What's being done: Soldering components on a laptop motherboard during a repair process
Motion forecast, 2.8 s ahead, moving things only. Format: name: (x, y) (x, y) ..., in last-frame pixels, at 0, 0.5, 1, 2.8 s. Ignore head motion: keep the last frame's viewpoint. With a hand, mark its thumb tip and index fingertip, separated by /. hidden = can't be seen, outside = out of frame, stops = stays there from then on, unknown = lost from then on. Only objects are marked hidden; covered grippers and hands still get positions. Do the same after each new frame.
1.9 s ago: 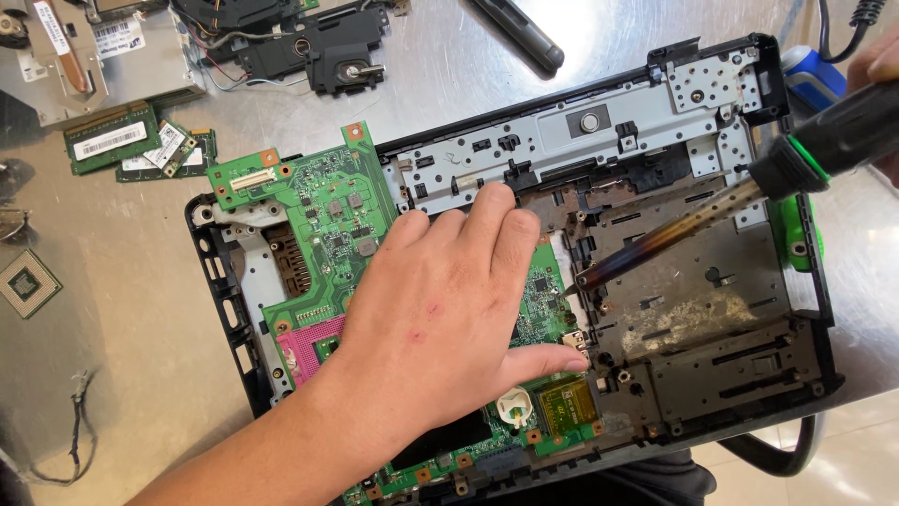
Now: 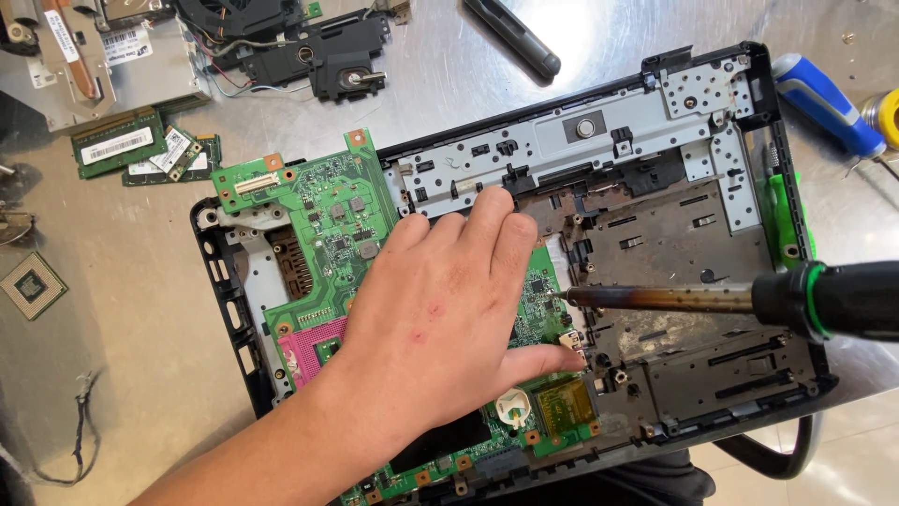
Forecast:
green and black soldering iron: hidden hidden (807, 406) (782, 407)
left hand: (580, 367)/(511, 245) (583, 365)/(511, 241) (584, 372)/(514, 239) (584, 395)/(509, 241)

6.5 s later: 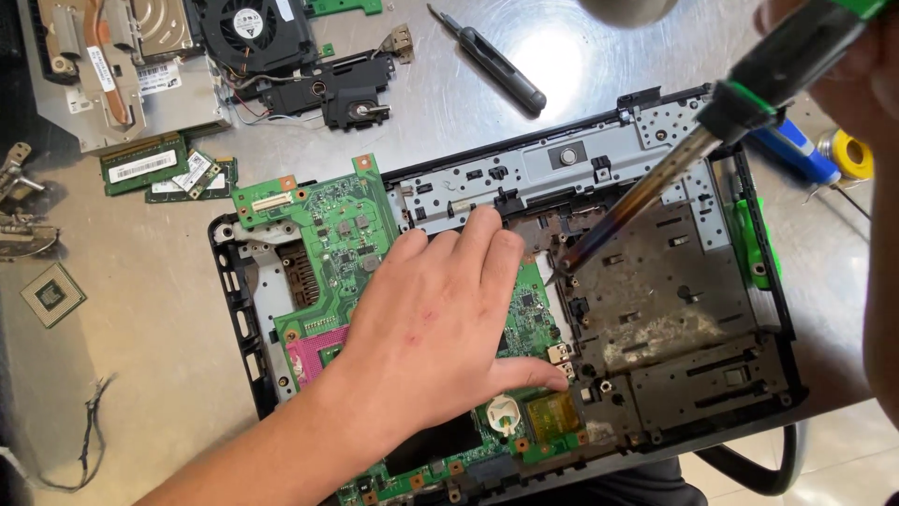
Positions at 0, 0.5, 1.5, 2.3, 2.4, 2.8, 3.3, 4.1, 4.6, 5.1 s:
green and black soldering iron: (728, 115) (659, 137) (618, 143) (627, 139) (631, 137) (627, 143) (627, 143) (629, 142) (634, 138) (627, 142)
right hand: (881, 0)/(830, 56) outside/(683, 29) outside/(684, 57) outside/(699, 49) outside/(688, 50) (666, 2)/(696, 61) outside/(701, 52) (667, 7)/(702, 54) outside/(699, 41) (659, 5)/(695, 44)

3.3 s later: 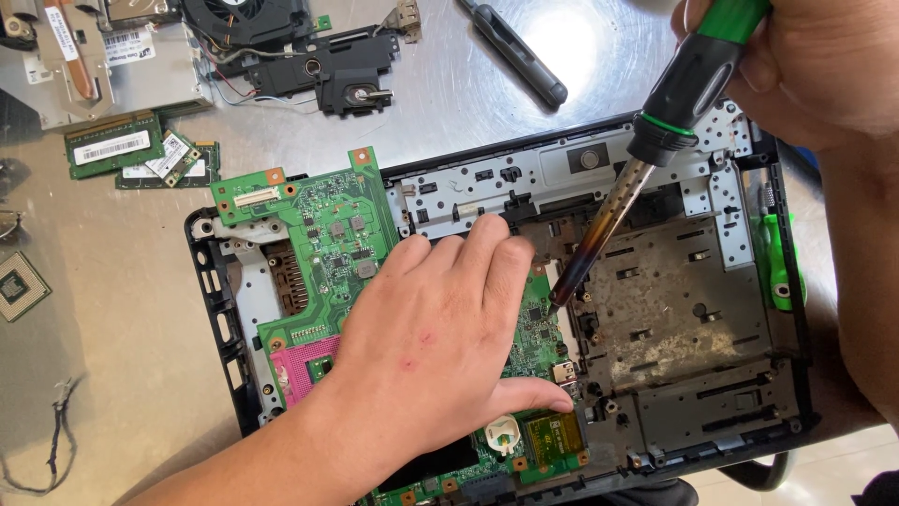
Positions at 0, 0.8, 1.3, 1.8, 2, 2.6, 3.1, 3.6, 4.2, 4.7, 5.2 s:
right hand: outside/(754, 45) outside/(755, 48) outside/(753, 32) outside/(748, 35) outside/(723, 33) outside/(719, 35) (717, 2)/(721, 38) outside/(765, 46) outside/(767, 47) (717, 13)/(741, 49) outside/(750, 51)

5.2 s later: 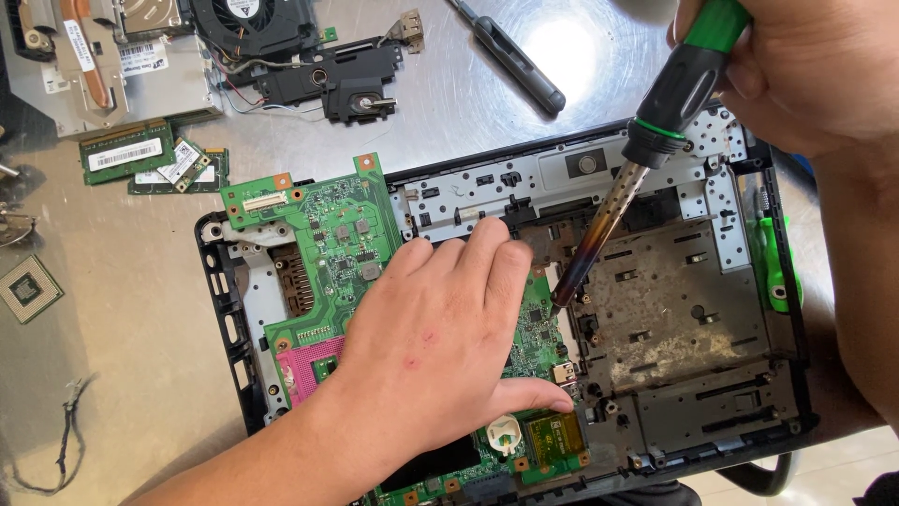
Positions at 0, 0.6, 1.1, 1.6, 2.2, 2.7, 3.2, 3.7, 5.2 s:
green and black soldering iron: (648, 148) (651, 148) (656, 143) (653, 146) (651, 149) (646, 150) (652, 161) (672, 150) (658, 156)
right hand: outside/(742, 60) (727, 32)/(701, 45) outside/(767, 58) outside/(747, 53) outside/(759, 69) (702, 12)/(682, 43) (756, 11)/(703, 40) outside/(731, 32) (726, 24)/(704, 42)

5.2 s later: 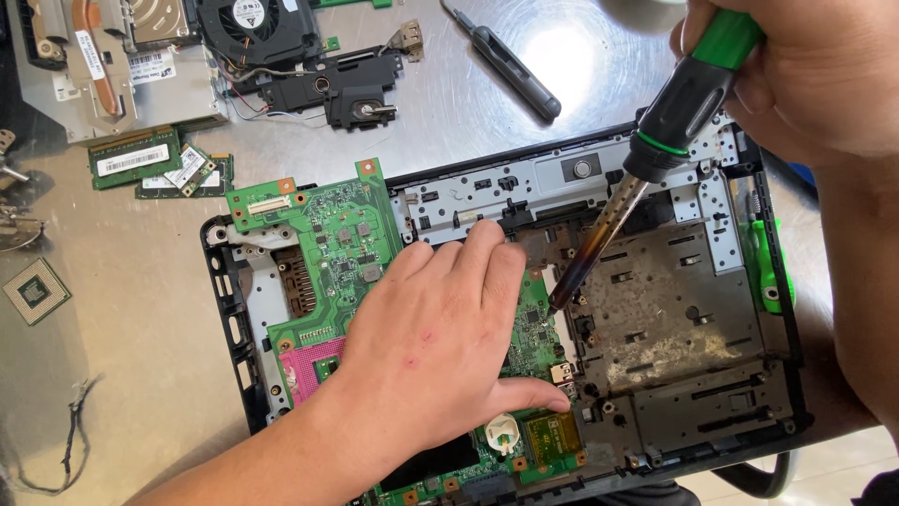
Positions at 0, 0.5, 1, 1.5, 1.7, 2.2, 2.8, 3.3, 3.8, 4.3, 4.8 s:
green and black soldering iron: (650, 162) (657, 177) (676, 184) (664, 181) (661, 178) (664, 171) (657, 173) (670, 165) (669, 163) (656, 167) (662, 159)
right hand: (714, 34)/(693, 52) outside/(712, 50) outside/(743, 58) outside/(727, 53) outside/(725, 56) (729, 2)/(724, 46) (714, 12)/(714, 46) outside/(726, 46) outside/(722, 37) (709, 11)/(711, 45) (727, 7)/(742, 65)

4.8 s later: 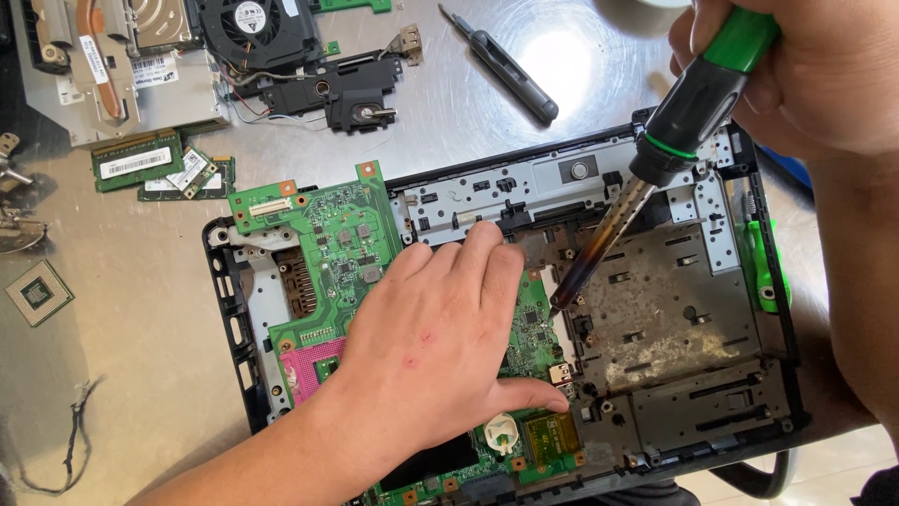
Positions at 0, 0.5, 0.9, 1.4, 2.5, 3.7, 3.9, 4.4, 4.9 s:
right hand: (719, 13)/(734, 70) (712, 16)/(715, 51) (732, 3)/(754, 76) (702, 18)/(709, 45) (718, 5)/(737, 69) (709, 17)/(716, 53) (713, 2)/(714, 48) (724, 1)/(752, 80) (709, 28)/(703, 41)

